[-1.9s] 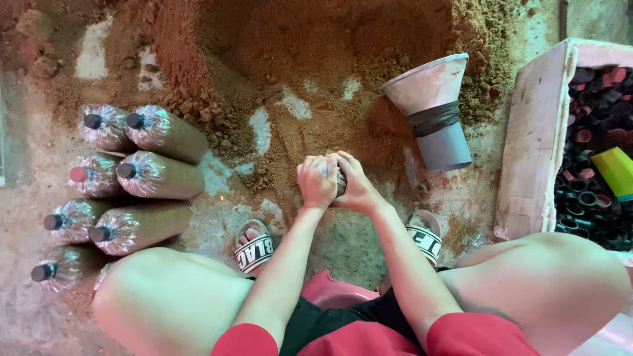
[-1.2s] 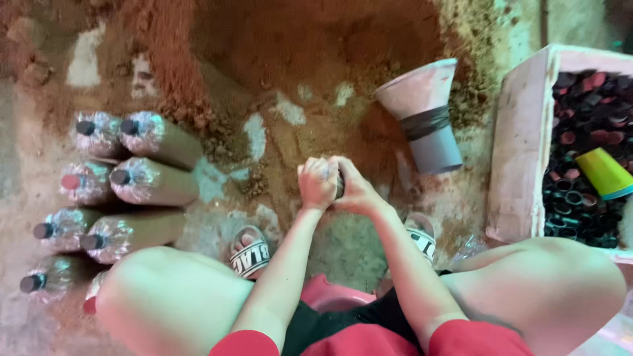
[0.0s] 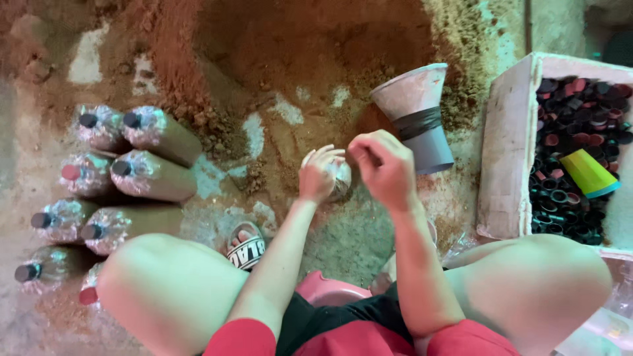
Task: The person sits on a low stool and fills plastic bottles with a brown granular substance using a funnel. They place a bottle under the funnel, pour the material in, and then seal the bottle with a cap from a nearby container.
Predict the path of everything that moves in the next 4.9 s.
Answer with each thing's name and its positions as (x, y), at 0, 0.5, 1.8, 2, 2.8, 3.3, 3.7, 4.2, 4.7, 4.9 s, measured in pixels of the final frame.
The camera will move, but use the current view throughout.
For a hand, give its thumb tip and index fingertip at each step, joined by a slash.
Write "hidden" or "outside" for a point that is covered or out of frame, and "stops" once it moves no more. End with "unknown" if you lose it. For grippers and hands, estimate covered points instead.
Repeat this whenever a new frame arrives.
clear plastic bag filled with brown material: (335, 178) (335, 181) (405, 175) (408, 175) (404, 171) (403, 173) (401, 175) (402, 179) (397, 178) (396, 176)
black plastic neck ring: hidden hidden hidden hidden hidden (561, 171) (432, 164) (406, 161) (396, 163) (397, 162)
left hand: (340, 160)/(343, 161) (334, 170)/(340, 161) (405, 151)/(408, 164) (408, 151)/(409, 164) (411, 150)/(408, 162) (409, 154)/(407, 163) (409, 157)/(404, 162) (403, 168)/(406, 161) stops
right hand: (348, 143)/(348, 149) (329, 175)/(331, 171) (523, 169)/(517, 164) (550, 194)/(554, 191) (531, 197)/(538, 184) (554, 165)/(559, 167) (426, 173)/(434, 156) (404, 164)/(405, 149) (395, 169)/(394, 155) (393, 167)/(397, 151)

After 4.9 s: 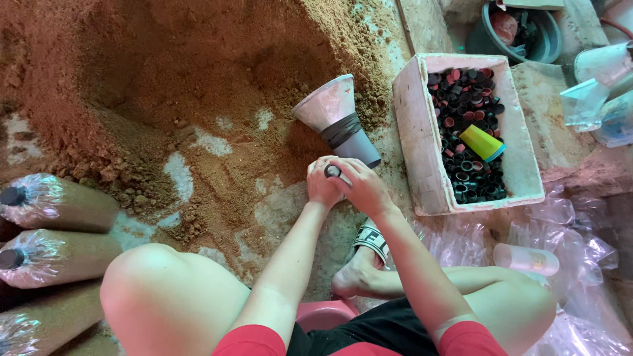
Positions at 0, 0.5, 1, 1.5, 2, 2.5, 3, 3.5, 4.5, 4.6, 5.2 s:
right hand: (330, 177)/(330, 161) (339, 176)/(340, 164) (340, 171)/(340, 161) (340, 165)/(340, 167) (339, 166)/(343, 168) (342, 163)/(347, 167) (350, 155)/(355, 153) (342, 174)/(346, 169) (351, 173)/(354, 174) (350, 172)/(355, 176) (358, 170)/(355, 173)

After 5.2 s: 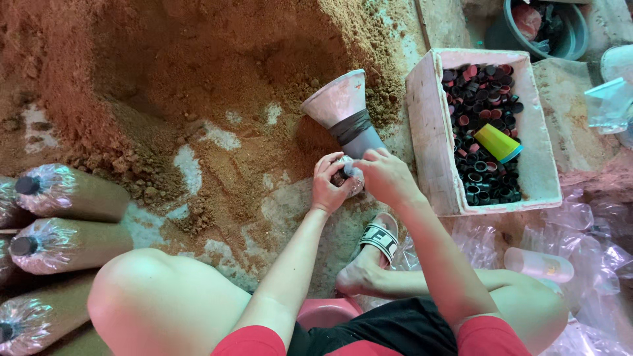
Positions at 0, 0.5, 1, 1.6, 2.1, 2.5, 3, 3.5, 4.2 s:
left hand: (357, 178)/(348, 166) (356, 179)/(348, 167) (353, 178)/(350, 164) (343, 170)/(348, 161) (337, 164)/(341, 155) (335, 166)/(333, 146) (345, 171)/(342, 167) (340, 172)/(340, 168) (344, 170)/(351, 162)
right hand: (366, 170)/(363, 172) (359, 170)/(356, 174) (355, 175)/(348, 170) (342, 174)/(343, 161) (347, 170)/(347, 160) (346, 177)/(344, 162) (345, 178)/(343, 160) (347, 172)/(343, 156) (352, 168)/(344, 158)

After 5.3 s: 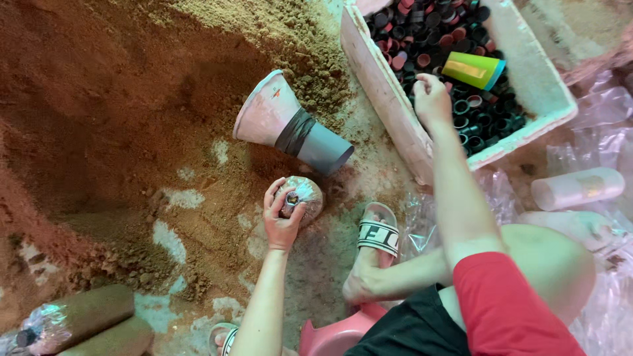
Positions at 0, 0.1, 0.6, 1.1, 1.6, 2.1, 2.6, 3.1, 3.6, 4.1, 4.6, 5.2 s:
small black plastic cap: hidden hidden (417, 100) (305, 176) (361, 136) hidden hidden hidden hidden hidden hidden hidden
black plastic cap: hidden hidden hidden hidden hidden (450, 105) (437, 101) (300, 195) stops
left hand: (304, 202)/(293, 188) (304, 201)/(294, 188) (304, 200)/(294, 186) (307, 203)/(295, 189) (306, 205)/(294, 190) (304, 203)/(294, 189) (306, 202)/(296, 189) (310, 204)/(297, 191) (310, 203)/(297, 187) (294, 198)/(296, 187) (302, 196)/(280, 173) (298, 197)/(280, 177)
right hand: (417, 82)/(415, 76) (412, 81)/(410, 78) (412, 97)/(415, 96) (307, 177)/(302, 168) (360, 133)/(357, 123) (441, 104)/(446, 95) (426, 100)/(433, 96) (299, 193)/(294, 185) (294, 199)/(292, 190) (292, 198)/(297, 181) (298, 196)/(306, 178) (298, 196)/(306, 175)

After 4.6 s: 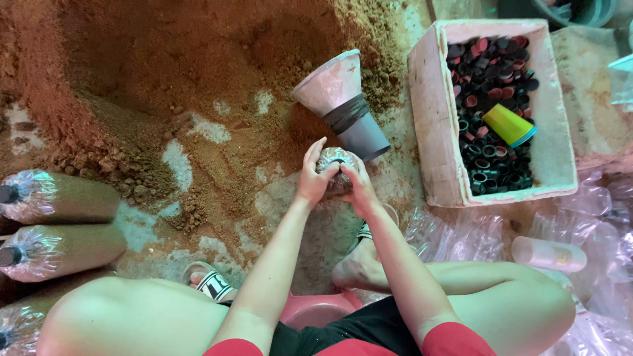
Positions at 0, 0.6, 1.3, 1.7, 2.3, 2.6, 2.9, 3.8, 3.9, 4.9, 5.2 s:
clear plastic bag filled with brown material: (336, 171) (334, 169) (333, 169) (324, 175) (186, 198) (111, 287) (100, 300) outside outside outside outside
black plastic cap: (336, 165) (336, 164) (336, 164) (326, 169) (185, 188) (107, 283) (91, 298) outside outside outside outside
left hand: (339, 165)/(325, 137) (335, 164)/(323, 141) (336, 159)/(324, 140) (301, 164)/(308, 152) (161, 190)/(171, 175) (80, 282)/(99, 260) (76, 293)/(93, 276) outside outside outside outside
right hand: (341, 161)/(347, 151) (340, 162)/(347, 148) (341, 160)/(347, 150) (351, 150)/(325, 157) (203, 157)/(194, 176) (125, 248)/(138, 240) (109, 282)/(123, 247) outside/(27, 315) outside outside outside

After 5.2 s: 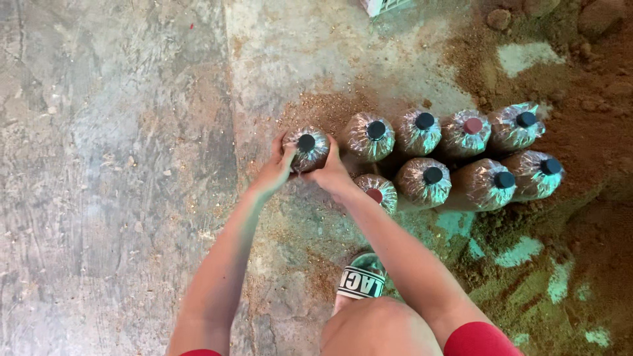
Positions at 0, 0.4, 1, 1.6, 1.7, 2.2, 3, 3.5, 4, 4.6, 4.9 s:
clear plastic bag filled with brown material: (307, 150) (311, 145) (316, 161) hidden hidden hidden hidden hidden hidden hidden hidden
black plastic cap: (306, 143) (309, 136) (314, 154) hidden hidden hidden hidden hidden hidden hidden hidden
left hand: (296, 138)/(292, 131) (295, 132)/(288, 124) (403, 131)/(394, 118) outside outside outside/(578, 340) outside outside outside outside outside
right hand: (294, 174)/(324, 134) (307, 168)/(336, 143) (579, 342)/(580, 339) outside/(555, 352) outside outside outside outside outside outside outside

